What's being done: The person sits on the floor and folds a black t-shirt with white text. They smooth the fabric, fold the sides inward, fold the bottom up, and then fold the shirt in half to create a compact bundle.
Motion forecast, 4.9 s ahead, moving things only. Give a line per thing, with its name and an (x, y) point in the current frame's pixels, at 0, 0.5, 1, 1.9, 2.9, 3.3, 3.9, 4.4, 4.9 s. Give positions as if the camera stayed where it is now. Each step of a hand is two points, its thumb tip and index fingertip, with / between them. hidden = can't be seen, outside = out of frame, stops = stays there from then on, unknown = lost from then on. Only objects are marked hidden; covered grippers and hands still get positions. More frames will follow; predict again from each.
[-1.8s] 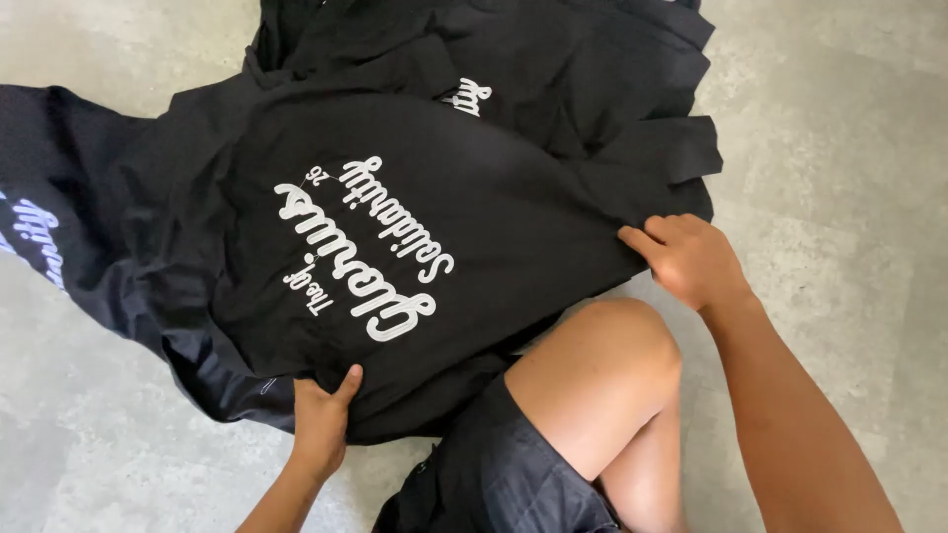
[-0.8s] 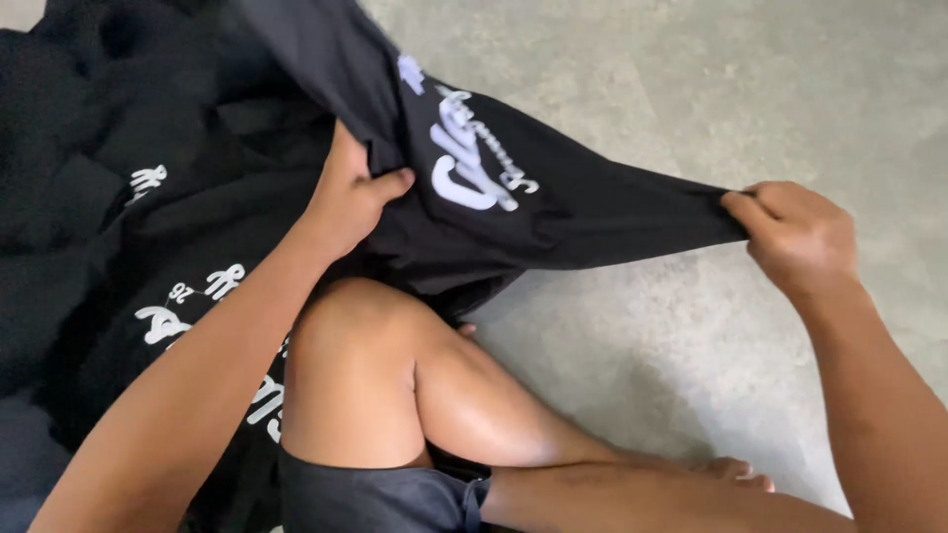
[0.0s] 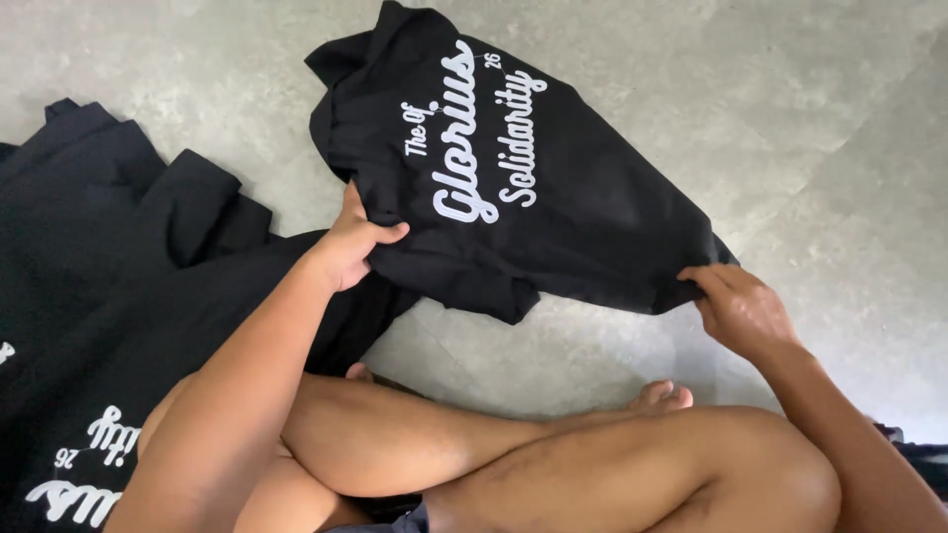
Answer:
black t-shirt with white text: (518, 185) (505, 191) (473, 227) (477, 234) (470, 242) (455, 249) (480, 222) (495, 221) (480, 221)
left hand: (409, 228)/(372, 170) (390, 260)/(356, 216) (342, 299)/(310, 266) (360, 239)/(337, 186) (363, 264)/(353, 211) (363, 269)/(356, 214) (352, 262)/(342, 208) (337, 162)/(294, 151) (342, 203)/(315, 152)
right hand: (716, 296)/(685, 276) (682, 325)/(656, 308) (637, 353)/(628, 331) (617, 185)/(571, 210) (497, 205)/(512, 172) (478, 198)/(469, 182) (653, 112)/(648, 105) (640, 176)/(663, 182) (593, 142)/(574, 166)

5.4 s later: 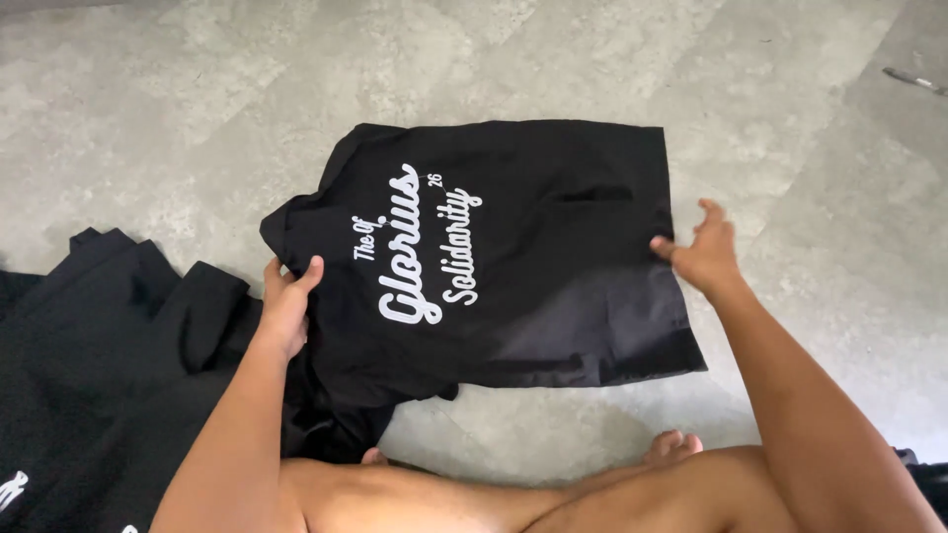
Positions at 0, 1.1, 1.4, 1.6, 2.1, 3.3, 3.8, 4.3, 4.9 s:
left hand: (325, 250)/(284, 253) (339, 333)/(328, 274) (355, 420)/(349, 314) (325, 388)/(363, 360) (328, 400)/(359, 361) (344, 259)/(291, 237) (327, 324)/(317, 322) (346, 312)/(338, 300) (316, 318)/(317, 311)
right hand: (651, 248)/(701, 205) (598, 380)/(576, 359) (604, 361)/(574, 340) (612, 379)/(580, 357) (614, 372)/(597, 347) (659, 295)/(690, 255) (696, 287)/(722, 267) (698, 291)/(703, 281) (678, 338)/(707, 294)

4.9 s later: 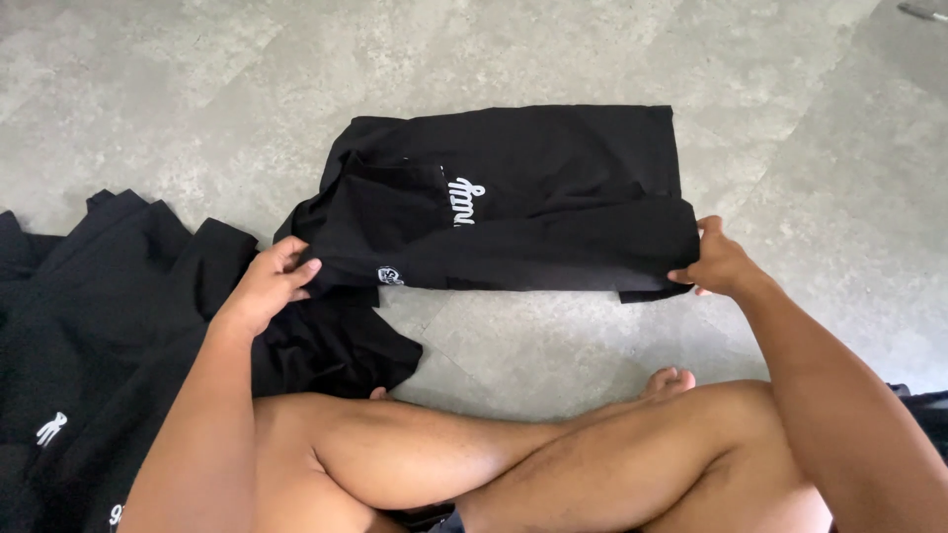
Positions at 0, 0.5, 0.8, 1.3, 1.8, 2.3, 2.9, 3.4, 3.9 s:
left hand: (320, 264)/(321, 258) (307, 253)/(308, 249) (309, 263)/(309, 257) (313, 272)/(314, 264) (320, 272)/(327, 283) (342, 267)/(315, 258) (347, 220)/(345, 206) (368, 232)/(342, 213) (375, 264)/(355, 219)
right hand: (671, 278)/(701, 234) (652, 286)/(664, 199) (692, 226)/(723, 145) (674, 274)/(703, 203) (683, 257)/(672, 246) (673, 260)/(719, 269) (673, 225)/(680, 227) (670, 250)/(682, 243) (654, 211)/(687, 199)

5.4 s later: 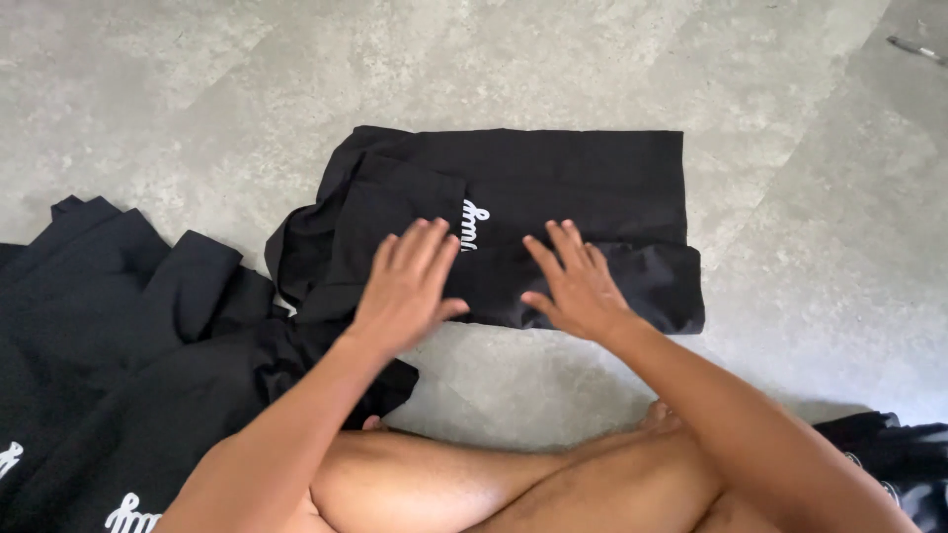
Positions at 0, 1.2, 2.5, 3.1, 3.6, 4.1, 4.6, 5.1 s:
black t-shirt with white text: (496, 232) (496, 232) (545, 215) (548, 208) (546, 210) (547, 202) (542, 209) (538, 231)
left hand: (465, 309)/(453, 240) (498, 363)/(493, 294) (396, 306)/(389, 296) (423, 278)/(398, 241) (400, 237)/(384, 215) (403, 225)/(406, 225) (494, 338)/(482, 279) (477, 353)/(475, 291)
right hand: (522, 295)/(530, 238) (497, 327)/(506, 281) (496, 336)/(489, 299) (460, 366)/(453, 299) (455, 366)/(450, 297) (456, 373)/(449, 298) (527, 293)/(502, 275) (497, 276)/(489, 267)

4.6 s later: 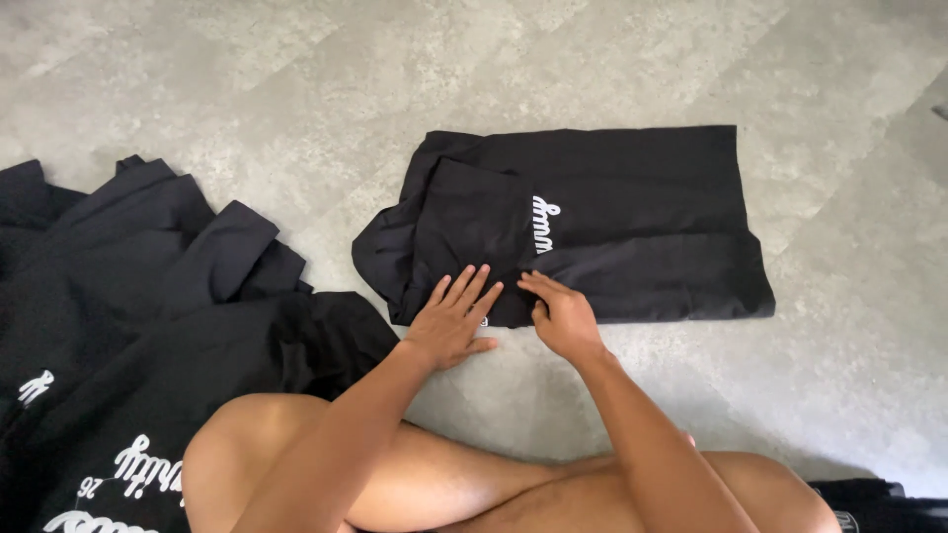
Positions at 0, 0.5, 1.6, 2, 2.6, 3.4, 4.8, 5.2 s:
black t-shirt with white text: (566, 227) (559, 246) (530, 245) (511, 250) (504, 248) (528, 254) (534, 275) (527, 274)
left hand: (502, 343)/(498, 285) (484, 354)/(490, 295) (427, 353)/(444, 291) (345, 273)/(335, 257) (382, 255)/(366, 213) (416, 294)/(410, 241) (415, 169)/(418, 130) (391, 186)/(407, 157)
right hand: (540, 305)/(518, 284) (513, 284)/(507, 275) (446, 239)/(439, 237) (400, 291)/(397, 296) (407, 318)/(401, 281) (627, 328)/(617, 281) (693, 203)/(694, 200) (720, 237)/(717, 228)

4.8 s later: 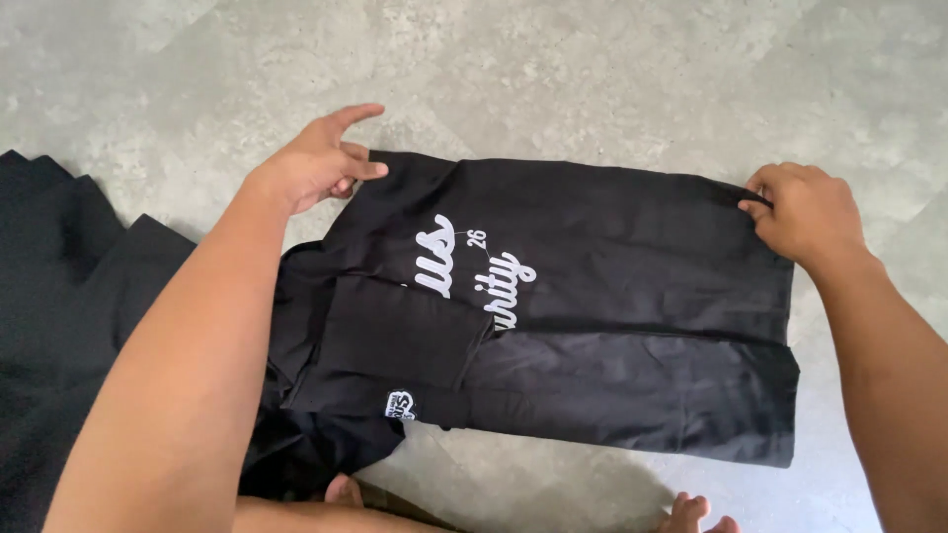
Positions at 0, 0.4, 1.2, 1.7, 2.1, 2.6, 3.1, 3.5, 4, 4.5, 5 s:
black t-shirt with white text: (541, 303) (532, 316) (529, 359) (534, 357) (539, 351) (543, 364) stops
left hand: (378, 174)/(382, 113) (342, 205)/(361, 163) (382, 316)/(382, 313) (345, 309)/(370, 260) (344, 260)/(353, 257) (354, 300)/(324, 304) (347, 286)/(316, 268) (342, 262)/(333, 240) (335, 324)/(333, 317) (336, 347)/(323, 324) (357, 259)/(333, 248)
right hand: (752, 203)/(754, 196) (793, 258)/(790, 247) (788, 381)/(755, 365) (747, 324)/(749, 294) (779, 311)/(784, 296) (682, 381)/(705, 320) (674, 378)/(693, 315) stops

